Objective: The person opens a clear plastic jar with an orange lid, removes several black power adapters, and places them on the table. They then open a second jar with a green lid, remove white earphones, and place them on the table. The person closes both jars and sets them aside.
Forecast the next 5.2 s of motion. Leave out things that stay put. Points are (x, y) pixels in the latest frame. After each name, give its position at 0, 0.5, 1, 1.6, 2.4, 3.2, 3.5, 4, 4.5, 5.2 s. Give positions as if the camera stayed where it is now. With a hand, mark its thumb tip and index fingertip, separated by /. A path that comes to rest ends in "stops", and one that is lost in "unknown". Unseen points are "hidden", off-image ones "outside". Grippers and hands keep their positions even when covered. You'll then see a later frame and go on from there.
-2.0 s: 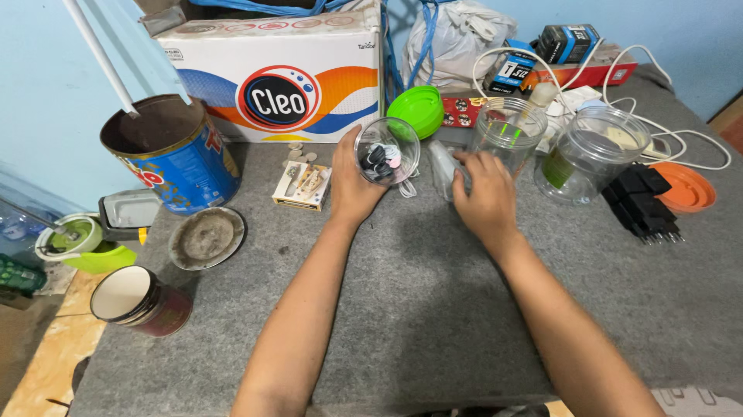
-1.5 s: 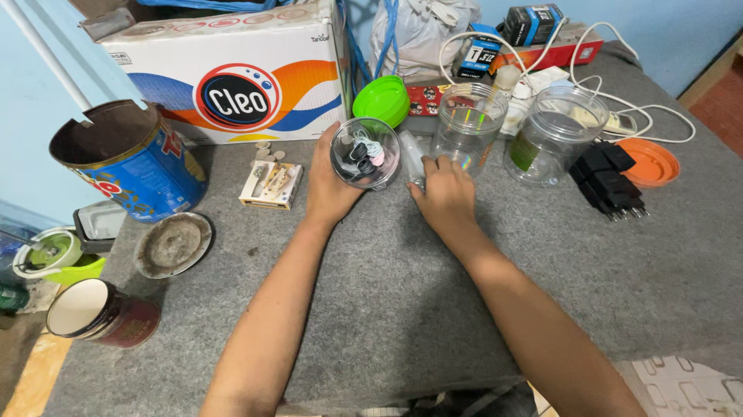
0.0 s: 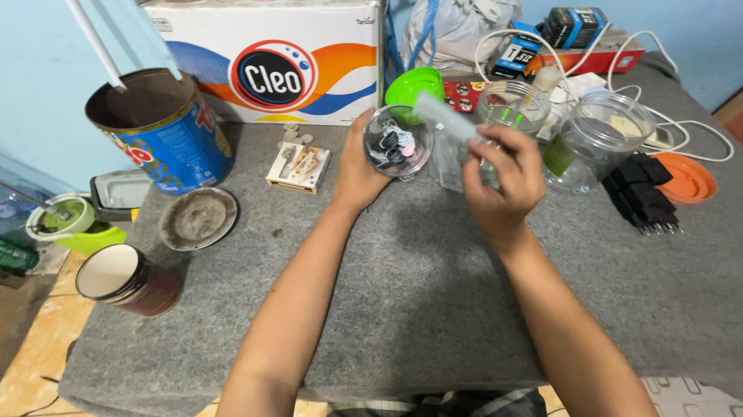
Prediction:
clear jar with dark green label: (397, 142) (400, 141) (395, 138) (402, 145) (399, 145) (389, 138) (383, 136) (381, 126) (375, 122) (366, 121)
small clear plastic packet: (448, 120) (391, 136) hidden hidden hidden hidden hidden hidden hidden hidden
small clear plastic packet: (448, 166) (448, 166) (448, 166) (448, 166) (451, 156) (390, 147) (374, 140) hidden hidden hidden
left hand: (402, 164)/(371, 111) (394, 164)/(375, 112) (400, 161)/(365, 110) (400, 165)/(375, 111) (399, 165)/(373, 112) (395, 157)/(362, 107) (392, 156)/(360, 108) (376, 162)/(354, 107) (393, 151)/(337, 109) (389, 147)/(332, 108)
right hand: (475, 150)/(476, 139) (385, 174)/(379, 156) (463, 154)/(469, 135) (433, 180)/(445, 169) (436, 174)/(442, 165) (422, 157)/(417, 143) (392, 139)/(390, 125) (366, 178)/(361, 144) (399, 164)/(395, 136) (420, 170)/(426, 145)

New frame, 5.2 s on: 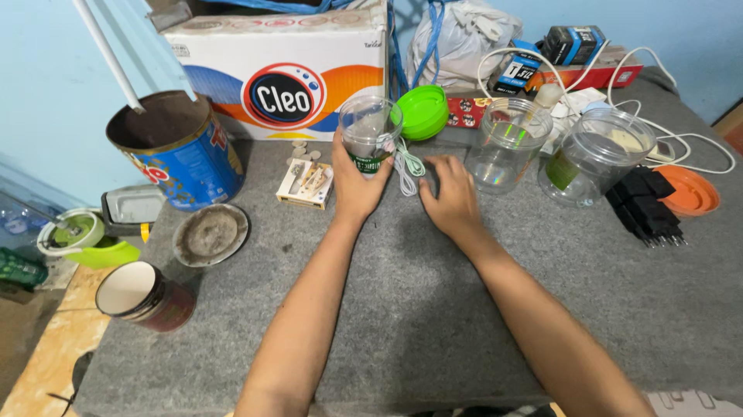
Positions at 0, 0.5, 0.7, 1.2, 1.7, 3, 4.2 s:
clear jar with dark green label: (369, 137) (370, 138) (370, 138) (370, 137) (363, 141) (369, 148) (375, 153)
solid green lid: (420, 112) (416, 110) (418, 107) (381, 92) (367, 113) (360, 116) (371, 121)
right hand: (423, 183)/(428, 159) (408, 138)/(440, 82) (408, 134)/(440, 74) (407, 106)/(349, 76) (366, 144)/(340, 64) (373, 147)/(345, 99) (418, 180)/(422, 163)

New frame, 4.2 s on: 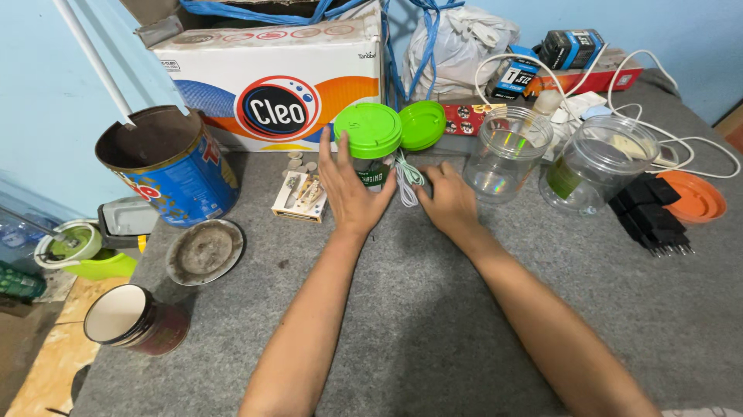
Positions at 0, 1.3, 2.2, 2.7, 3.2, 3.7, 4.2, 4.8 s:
clear jar with orange label: (505, 153) (505, 153) (490, 156) (484, 176) (485, 176) (496, 173) (485, 170) (490, 175)
coiled mint green cable: (411, 174) (469, 172) (541, 149) (484, 187) (476, 185) (477, 185) stops
coiled white cable: (406, 191) (406, 191) (406, 191) (406, 191) (406, 191) (406, 191) (399, 180) (434, 181)
left hand: (391, 171)/(340, 134) (430, 205)/(434, 161) (497, 190)/(456, 126) (482, 200)/(466, 143) (482, 201)/(468, 144) (468, 201)/(479, 151) (471, 206)/(458, 145) (472, 192)/(466, 147)
right hand: (416, 188)/(420, 171) (498, 187)/(498, 174) (574, 174)/(584, 164) (499, 196)/(501, 188) (495, 207)/(492, 197) (480, 211)/(473, 195) (397, 206)/(402, 203) (390, 195)/(398, 186)

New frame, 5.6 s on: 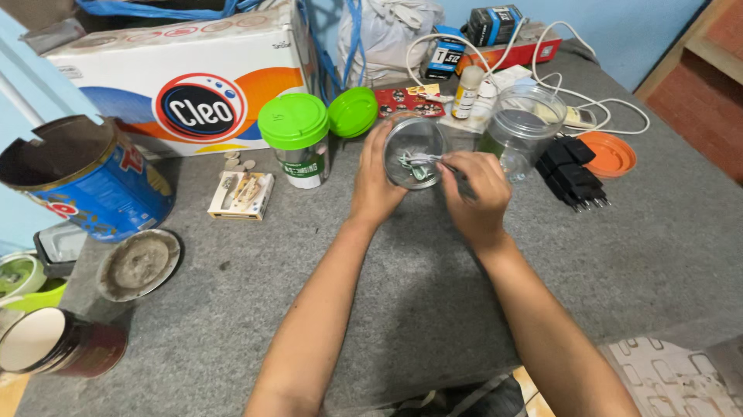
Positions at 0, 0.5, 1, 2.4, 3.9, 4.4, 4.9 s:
clear jar with orange label: (414, 153) (418, 157) (416, 157) (396, 142) (387, 152) (389, 147) (391, 146)
green lid with grey center: (352, 112) (352, 112) (352, 112) (352, 112) (395, 111) (405, 111) (415, 114)
coiled mint green cable: (416, 168) (417, 168) (412, 171) (389, 137) hidden hidden hidden
coiled white cable: (425, 159) (430, 162) (421, 166) (402, 137) hidden hidden hidden
left hand: (416, 180)/(387, 122) (417, 180)/(397, 126) (416, 183)/(396, 126) (416, 168)/(353, 121) (413, 169)/(366, 127) stops
right hand: (443, 166)/(447, 163) (440, 172)/(444, 168) (431, 172)/(432, 166) (383, 79)/(380, 93) (390, 130)/(392, 99) (406, 122)/(432, 89) (422, 125)/(446, 105)

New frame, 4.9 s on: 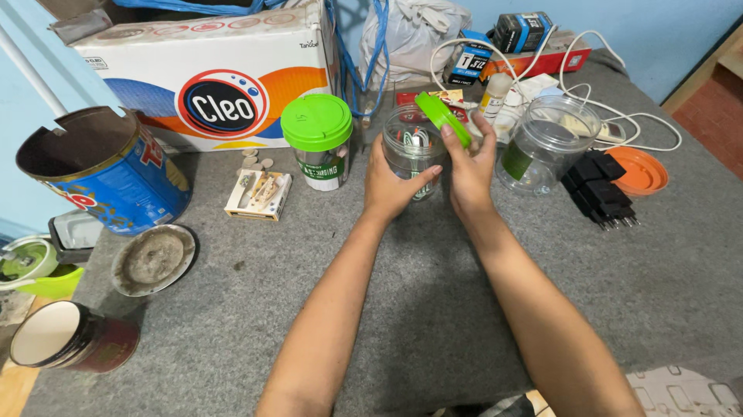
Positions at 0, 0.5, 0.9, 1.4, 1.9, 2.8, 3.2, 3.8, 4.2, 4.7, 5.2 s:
clear jar with orange label: (413, 151) (413, 159) (416, 163) (414, 162) (415, 163) (407, 165) (412, 175) stops
wide clear jar with light green label: (546, 144) (546, 144) (546, 144) (546, 144) (546, 144) (546, 144) (546, 144) (539, 148) (537, 149) (548, 170) (545, 172)
green lid with grey center: (442, 119) (417, 126) (418, 128) (417, 130) (418, 131) (409, 132) (418, 140) stops
black power adapter: hidden hidden hidden hidden hidden hidden hidden hidden (609, 185) (605, 197) (596, 196)
left hand: (438, 171)/(393, 129) (431, 171)/(388, 128) (433, 173)/(389, 130) (433, 171)/(389, 129) (438, 175)/(378, 129) (413, 164)/(378, 131) (525, 212)/(530, 165) (539, 189)/(499, 133) (540, 193)/(505, 133) (551, 200)/(524, 133) (547, 193)/(523, 133)
right hand: (447, 131)/(473, 111) (405, 154)/(453, 100) (422, 153)/(454, 103) (422, 159)/(467, 112) (463, 145)/(455, 132) (476, 180)/(481, 151) (565, 186)/(620, 151) (554, 185)/(581, 158) (606, 180)/(626, 164) (587, 207)/(633, 177) (575, 193)/(612, 171)

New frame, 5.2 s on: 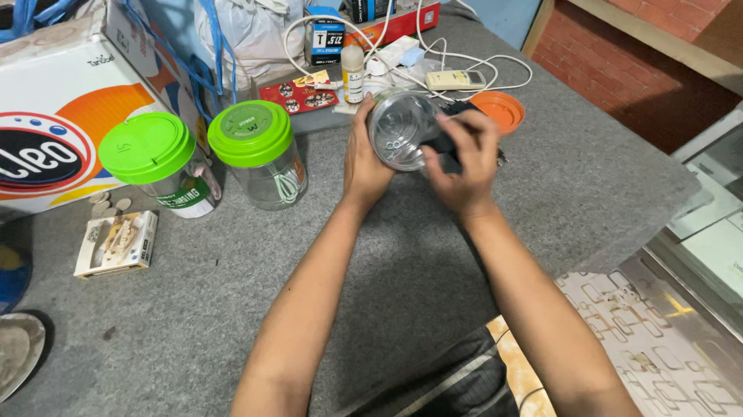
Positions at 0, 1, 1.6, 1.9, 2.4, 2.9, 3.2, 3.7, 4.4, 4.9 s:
black power adapter: (439, 145) (394, 147) (398, 149) (398, 148) (398, 149) (398, 150) (397, 151) (399, 152) (402, 150) (392, 150)
black power adapter: hidden hidden (459, 130) (456, 133) (472, 116) (430, 132) (428, 145) (429, 149) (427, 148) (415, 141)
left hand: (412, 152)/(368, 98) (408, 149)/(364, 98) (405, 151)/(367, 98) (407, 152)/(365, 97) (405, 150)/(366, 97) (404, 150)/(366, 97) (404, 149)/(372, 99) (404, 148)/(376, 99) (396, 149)/(381, 98) (404, 153)/(366, 98)
right hand: (423, 146)/(443, 118) (409, 162)/(420, 148) (450, 140)/(463, 114) (442, 145)/(456, 124) (464, 124)/(479, 103) (420, 149)/(424, 125) (413, 156)/(420, 135) (415, 151)/(423, 140) (418, 154)/(426, 137) (451, 127)/(451, 116)

